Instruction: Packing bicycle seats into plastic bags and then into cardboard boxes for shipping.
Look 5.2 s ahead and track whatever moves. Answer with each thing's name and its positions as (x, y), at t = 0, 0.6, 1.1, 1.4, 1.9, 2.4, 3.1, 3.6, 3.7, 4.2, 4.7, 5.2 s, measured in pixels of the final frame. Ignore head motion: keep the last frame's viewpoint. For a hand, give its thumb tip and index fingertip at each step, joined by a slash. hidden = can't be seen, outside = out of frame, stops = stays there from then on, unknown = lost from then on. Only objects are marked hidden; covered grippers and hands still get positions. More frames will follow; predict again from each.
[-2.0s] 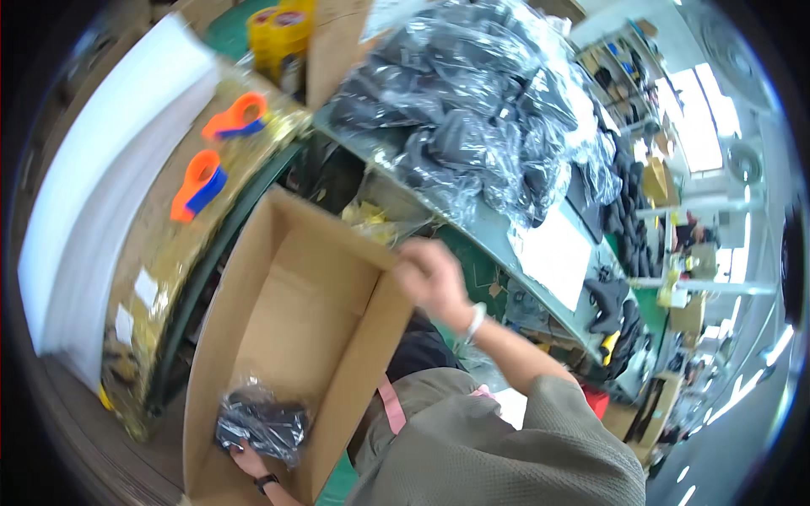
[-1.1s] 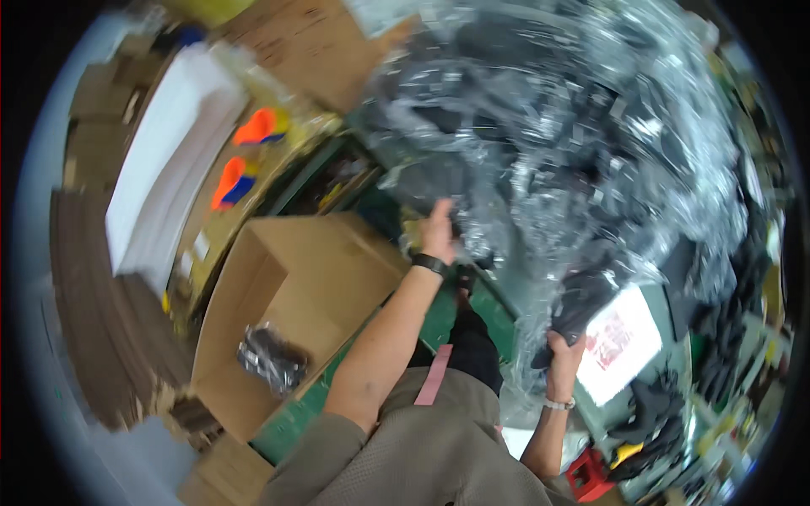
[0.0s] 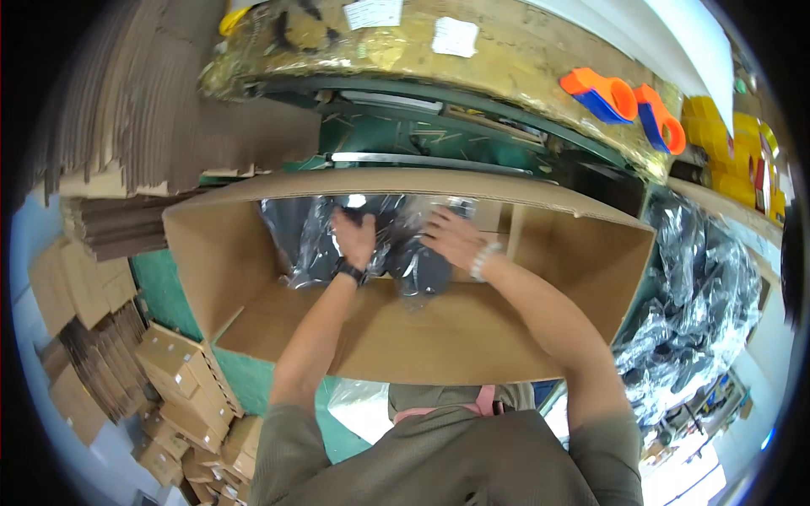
bagged black bicycle seat: (424, 253) (409, 246) stops
bagged black bicycle seat: hidden (691, 240) (669, 235) (659, 264) (497, 258) (462, 208) (442, 226) (426, 215) (421, 201) (446, 223) stops
bagged black bicycle seat: hidden (711, 282) (711, 282) (711, 282) (703, 259) (562, 312) (489, 248) (541, 237) (541, 237) (536, 267) (505, 251) (486, 246)
bagged black bicycle seat: hidden hidden hidden hidden hidden hidden hidden (642, 351) (642, 351) (636, 324) (644, 345) (529, 231)
left hand: (365, 216)/(342, 206) (406, 223)/(378, 196) (661, 268)/(642, 251) (665, 265)/(660, 267) (474, 308)/(463, 278) (454, 241)/(433, 226) (457, 245)/(430, 229) (444, 243)/(414, 214) (422, 240)/(401, 212) (494, 264)/(478, 243) (494, 286)/(508, 251) (497, 288)/(504, 252)
right hand: (437, 249)/(426, 238) (669, 272)/(688, 269) (657, 264)/(668, 256) (682, 304)/(694, 288) (703, 298)/(713, 286) (593, 363)/(607, 311) (494, 252)/(495, 234) (490, 263)/(493, 248) (569, 290)/(573, 267) (610, 332)/(616, 345) (611, 394)/(611, 358) (515, 255)/(540, 250)

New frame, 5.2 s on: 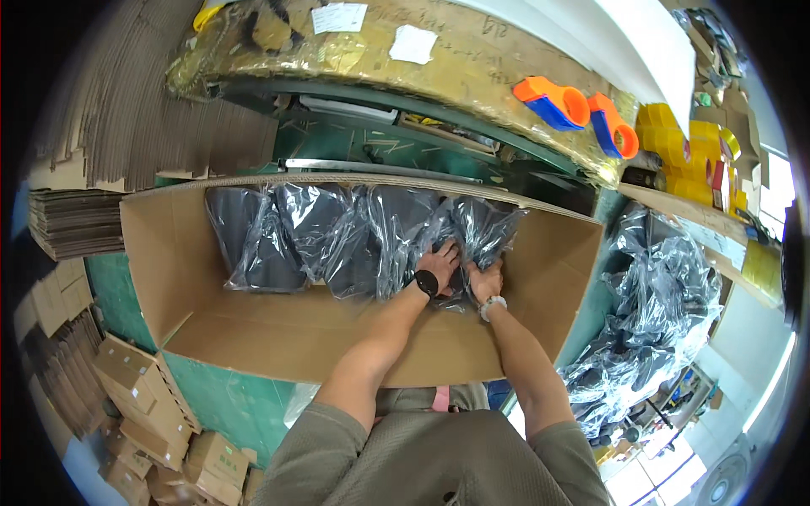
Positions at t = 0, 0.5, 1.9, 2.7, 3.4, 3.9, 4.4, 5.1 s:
bagged black bicycle seat: (482, 238) (476, 250) (533, 260) hidden hidden hidden hidden hidden
white foam sheet: (601, 32) (601, 32) (611, 53) (385, 251) (355, 240) stops
bagged black bicycle seat: hidden hidden hidden (592, 383) (580, 369) (604, 352) (247, 297) (240, 247)
bagged black bicycle seat: hidden hidden hidden hidden hidden (619, 346) (647, 370) (385, 252)
left hand: (450, 295)/(458, 259) (437, 271)/(439, 232) (526, 90)/(562, 66) (413, 274)/(419, 254) (567, 384)/(558, 372) (569, 379)/(565, 364) (230, 300)/(220, 287) (287, 262)/(289, 239)
right hand: (468, 262)/(494, 258) (459, 260)/(491, 256) (562, 335)/(570, 322) (565, 375)/(574, 382) (548, 390)/(563, 389) (606, 361)/(613, 364) (624, 383)/(630, 388) (421, 329)/(428, 300)

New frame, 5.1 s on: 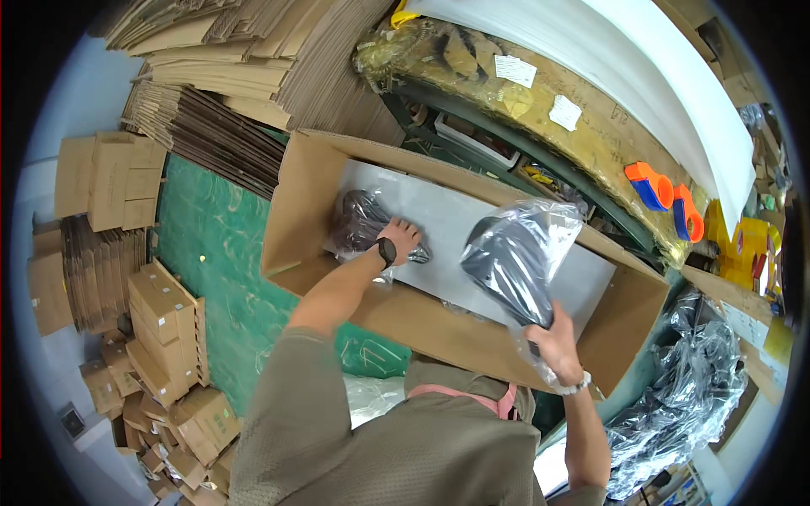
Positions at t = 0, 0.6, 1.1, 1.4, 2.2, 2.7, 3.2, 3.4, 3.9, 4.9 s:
bagged black bicycle seat: (367, 225) (364, 204) stops
bagged black bicycle seat: (519, 263) (496, 282) (410, 217) (375, 204) (405, 212) stops
bagged black bicycle seat: hidden hidden hidden hidden (619, 428) (601, 380) (592, 365) (487, 290) (433, 245) (437, 231)
bagged black bicycle seat: hidden hidden hidden hidden hidden (629, 456) (630, 409) (634, 433) (582, 330) (487, 239)
left hand: (405, 254)/(414, 236) (447, 221)/(432, 197) (427, 236)/(410, 198) (400, 214)/(378, 184) (610, 422)/(619, 414) (616, 396)/(608, 396) (596, 401)/(590, 372) (510, 317)/(497, 278) (442, 251)/(447, 248) (453, 258)/(461, 252)
right hand: (531, 330)/(537, 312) (508, 305)/(489, 302) (512, 321)/(520, 302) (571, 388)/(585, 376) (601, 447)/(613, 449) (589, 451)/(590, 436) (605, 415)/(605, 421) (611, 435)/(604, 433) (590, 393)/(584, 364) (508, 286)/(515, 273)

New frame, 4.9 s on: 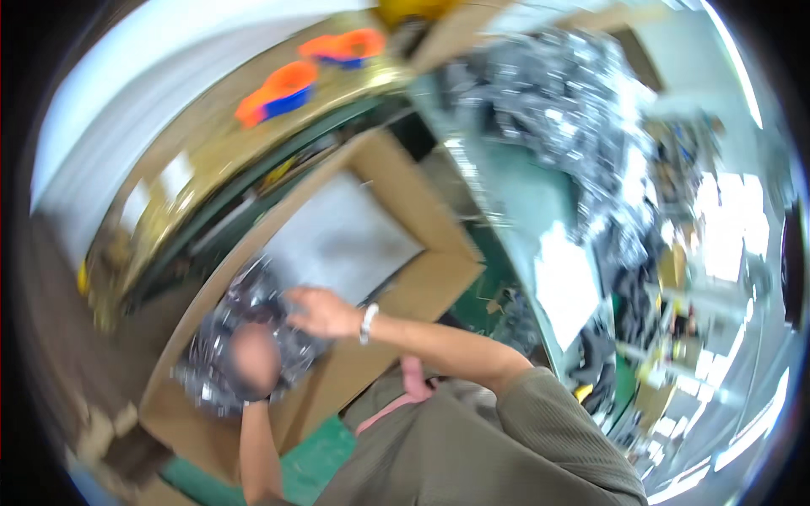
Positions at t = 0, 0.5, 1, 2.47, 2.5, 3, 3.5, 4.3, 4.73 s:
bagged black bicycle seat: hidden (574, 162) (557, 173) (395, 242) (367, 249) (302, 280) (303, 282) (293, 276) (293, 276)
bagged black bicycle seat: hidden hidden hidden (542, 176) (545, 177) (550, 196) (364, 202) (293, 238) (301, 274)
bagged black bicycle seat: hidden (596, 220) (596, 220) (596, 220) (596, 220) (596, 220) (596, 220) (596, 220) (579, 211)
left hand: (268, 340)/(267, 330) (432, 281)/(433, 270) (554, 216)/(556, 197) (457, 259)/(431, 265) (427, 266)/(400, 276) (333, 317)/(322, 296) (349, 296)/(329, 279) (344, 280)/(342, 245) (354, 282)/(340, 275)
right hand: (297, 320)/(296, 297) (573, 176)/(560, 185) (561, 194)/(558, 195) (553, 194)/(568, 175) (553, 195)/(568, 175) (548, 221)/(568, 215) (357, 253)/(364, 221) (510, 243)/(509, 234) (562, 234)/(576, 234)

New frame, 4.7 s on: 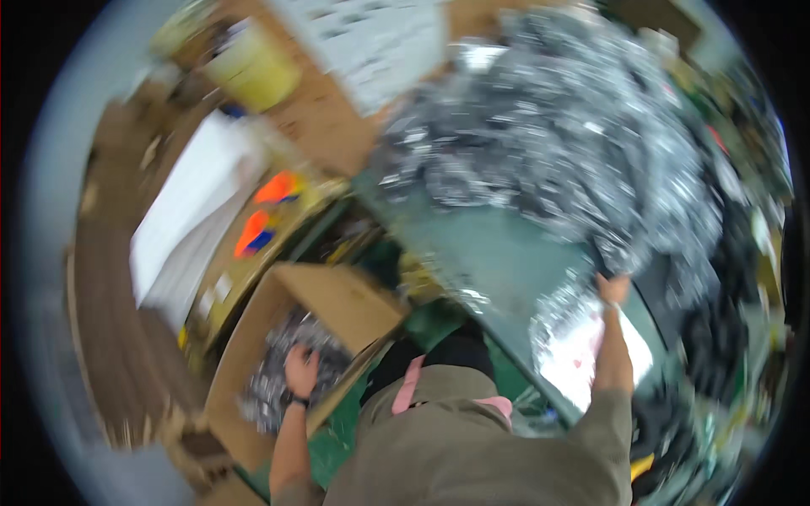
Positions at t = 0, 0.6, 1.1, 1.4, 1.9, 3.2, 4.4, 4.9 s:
long cardboard box: (297, 361) (297, 361) (297, 361) (297, 361) (297, 361) (297, 361) (271, 387) (282, 370)
bagged black bicycle seat: (310, 344) (324, 322) (324, 322) (324, 322) (324, 322) hidden hidden hidden
bagged black bicycle seat: (614, 243) (508, 277) (264, 355) (326, 328) (345, 313) (332, 300) hidden hidden
white foam sheet: (190, 209) (190, 209) (190, 209) (190, 209) (190, 209) (274, 414) (258, 401) (258, 401)
left hand: (315, 354)/(308, 350) (448, 347)/(435, 315) (266, 331)/(268, 322) (314, 319)/(312, 313) (330, 311)/(315, 303) (314, 400)/(313, 394) (241, 423)/(238, 424) (262, 399)/(261, 404)
right hand: (598, 276)/(622, 271) (524, 329)/(522, 328) (296, 372)/(284, 327) (331, 323)/(337, 297) (358, 316)/(358, 286) (337, 370)/(340, 368) (340, 270)/(350, 248) (343, 309)/(349, 278)

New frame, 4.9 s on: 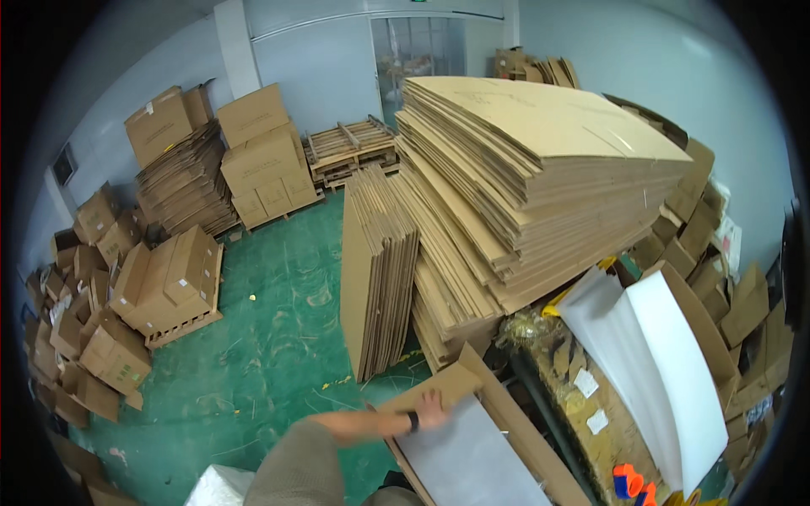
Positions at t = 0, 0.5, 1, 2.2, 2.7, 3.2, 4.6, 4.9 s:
long cardboard box: (481, 449) (476, 471) (486, 482) (480, 493) (472, 483) (476, 481) (463, 461) (463, 461)
orange and blue tape dispenser: (626, 482) (626, 482) (626, 482) (627, 487) (563, 461) (549, 482) (451, 452) (435, 405)
left hand: (453, 414)/(442, 397) (392, 474)/(397, 460) (462, 443)/(486, 420) (475, 487)/(492, 472) (479, 490)/(496, 466) (478, 488)/(494, 466) (442, 433)/(445, 440) (420, 380)/(422, 385)
right hand: outside outside outside (615, 501)/(625, 493) (560, 464)/(573, 453) (534, 461)/(534, 470) (447, 481)/(455, 456) (438, 429)/(443, 406)

